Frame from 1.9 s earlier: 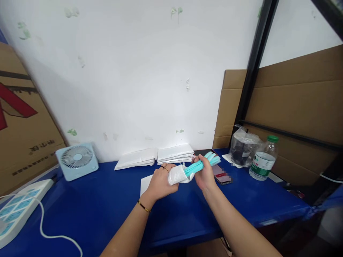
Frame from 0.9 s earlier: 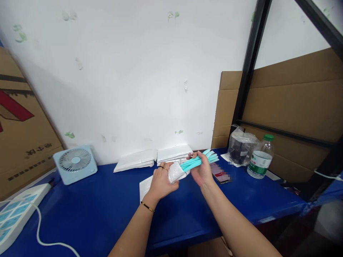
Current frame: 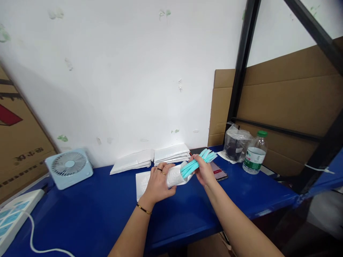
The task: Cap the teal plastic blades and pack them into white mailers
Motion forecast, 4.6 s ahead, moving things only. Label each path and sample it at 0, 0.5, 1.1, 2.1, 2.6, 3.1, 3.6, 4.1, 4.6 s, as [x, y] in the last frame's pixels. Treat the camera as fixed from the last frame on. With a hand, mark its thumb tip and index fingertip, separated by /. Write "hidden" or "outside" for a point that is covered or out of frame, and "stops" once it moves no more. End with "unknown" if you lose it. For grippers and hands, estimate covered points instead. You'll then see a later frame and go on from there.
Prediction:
white bubble mailer: [167, 178] [166, 177] [163, 171] [176, 201] [176, 199] [164, 171] [129, 150] [128, 156] [128, 156]
bundle of teal plastic blades: [198, 163] [194, 166] [170, 154] hidden hidden hidden hidden hidden hidden
left hand: [173, 186]/[175, 166] [174, 183]/[174, 165] [173, 172]/[168, 154] [171, 236]/[177, 225] [178, 236]/[182, 231] [159, 182]/[144, 167] [121, 160]/[116, 159] [130, 163]/[124, 157] [153, 168]/[142, 149]
right hand: [194, 155]/[192, 161] [182, 163]/[181, 162] [164, 162]/[165, 151] [193, 228]/[191, 227] [193, 227]/[186, 224] [184, 172]/[180, 171] [153, 148]/[154, 150] [181, 143]/[186, 143] [184, 145]/[187, 139]

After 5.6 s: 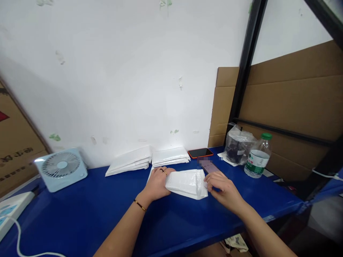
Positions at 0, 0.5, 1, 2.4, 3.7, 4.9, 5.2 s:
white bubble mailer: [181, 182] [167, 171] [156, 164] [114, 166] [109, 196] stops
left hand: [172, 188]/[176, 174] [160, 165]/[171, 162] [154, 159]/[162, 159] [105, 165]/[120, 156] [164, 175]/[165, 177] [174, 183]/[170, 181] [166, 175]/[164, 177]
right hand: [212, 186]/[212, 193] [196, 174]/[188, 172] [177, 174]/[175, 179] [178, 173]/[180, 176] [178, 172]/[177, 172] [183, 178]/[184, 176] [182, 170]/[184, 169]

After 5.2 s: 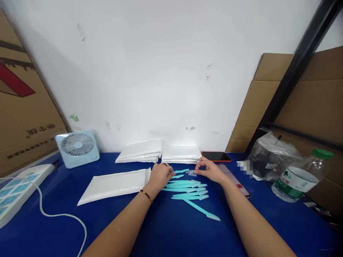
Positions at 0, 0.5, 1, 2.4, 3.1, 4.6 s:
left hand: [175, 174]/[173, 175] [177, 182]/[174, 182] [178, 180]/[175, 177] [177, 181]/[174, 177] [171, 173]/[169, 174] [171, 177]/[168, 176]
right hand: [194, 172]/[197, 172] [190, 181]/[192, 181] [195, 182]/[197, 180] [200, 184]/[200, 181] [196, 174]/[197, 174] [199, 176]/[200, 175]

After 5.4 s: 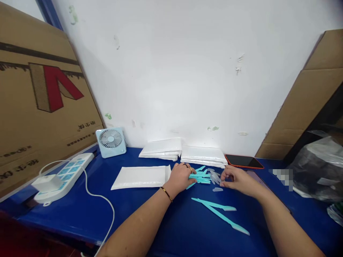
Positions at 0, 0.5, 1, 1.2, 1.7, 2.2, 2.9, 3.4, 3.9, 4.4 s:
teal plastic blade: [225, 218] [225, 218] [225, 218] [222, 215] [197, 177] hidden hidden hidden hidden hidden
teal plastic blade: [215, 205] [208, 189] [202, 186] hidden hidden hidden hidden hidden hidden hidden
teal plastic blade: hidden hidden hidden hidden hidden hidden [201, 175] [204, 175] [205, 203] [205, 203]
clear plastic blade cap: hidden hidden hidden hidden hidden [225, 180] [227, 169] [215, 172] [219, 210] [219, 210]
left hand: [197, 181]/[196, 176] [203, 191]/[200, 191] [207, 195]/[203, 185] [212, 214]/[209, 208] [194, 183]/[191, 184] [195, 178]/[195, 179] [196, 172]/[194, 178] [196, 173]/[194, 178] [200, 191]/[200, 189] [198, 191]/[196, 189]
right hand: [221, 186]/[223, 183] [218, 192]/[219, 191] [223, 178]/[223, 178] [232, 202]/[231, 199] [226, 190]/[228, 193] [227, 188]/[225, 186] [226, 172]/[226, 169] [219, 172]/[221, 170] [221, 189]/[217, 189] [223, 192]/[223, 194]

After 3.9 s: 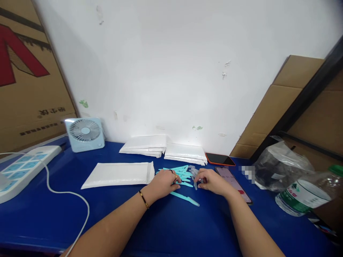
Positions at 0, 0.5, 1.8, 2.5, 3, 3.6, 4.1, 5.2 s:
teal plastic blade: [183, 183] [183, 186] [185, 190] [185, 199] stops
teal plastic blade: hidden hidden hidden hidden [184, 186] [186, 192] [182, 194] [182, 194]
left hand: [180, 187]/[181, 185] [179, 187]/[176, 186] [181, 191]/[179, 183] [178, 186]/[175, 187] [177, 185]/[175, 187] [182, 191]/[178, 191] [180, 179]/[179, 179] [181, 183]/[180, 187]
right hand: [199, 185]/[196, 184] [201, 187]/[201, 189] [199, 186]/[199, 187] [205, 187]/[204, 190] [202, 188]/[200, 191] [196, 190]/[196, 192] [197, 178]/[198, 178] [201, 187]/[200, 187]

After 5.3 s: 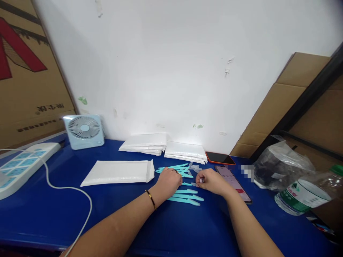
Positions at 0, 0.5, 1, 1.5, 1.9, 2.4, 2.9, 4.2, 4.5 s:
teal plastic blade: hidden hidden hidden [187, 166] [189, 182] [178, 182] [178, 182] hidden hidden
left hand: [181, 182]/[179, 186] [180, 176]/[181, 173] [181, 170]/[179, 174] [182, 166]/[183, 170] [185, 183]/[184, 186] [174, 174]/[171, 178] [167, 173]/[166, 178] [181, 189]/[184, 184] [180, 187]/[183, 176]
right hand: [200, 185]/[199, 186] [213, 170]/[211, 171] [204, 176]/[204, 176] [201, 162]/[203, 162] [194, 168]/[194, 169] [196, 175]/[196, 175] [197, 177]/[194, 178] [194, 181]/[192, 182] [202, 171]/[199, 170]

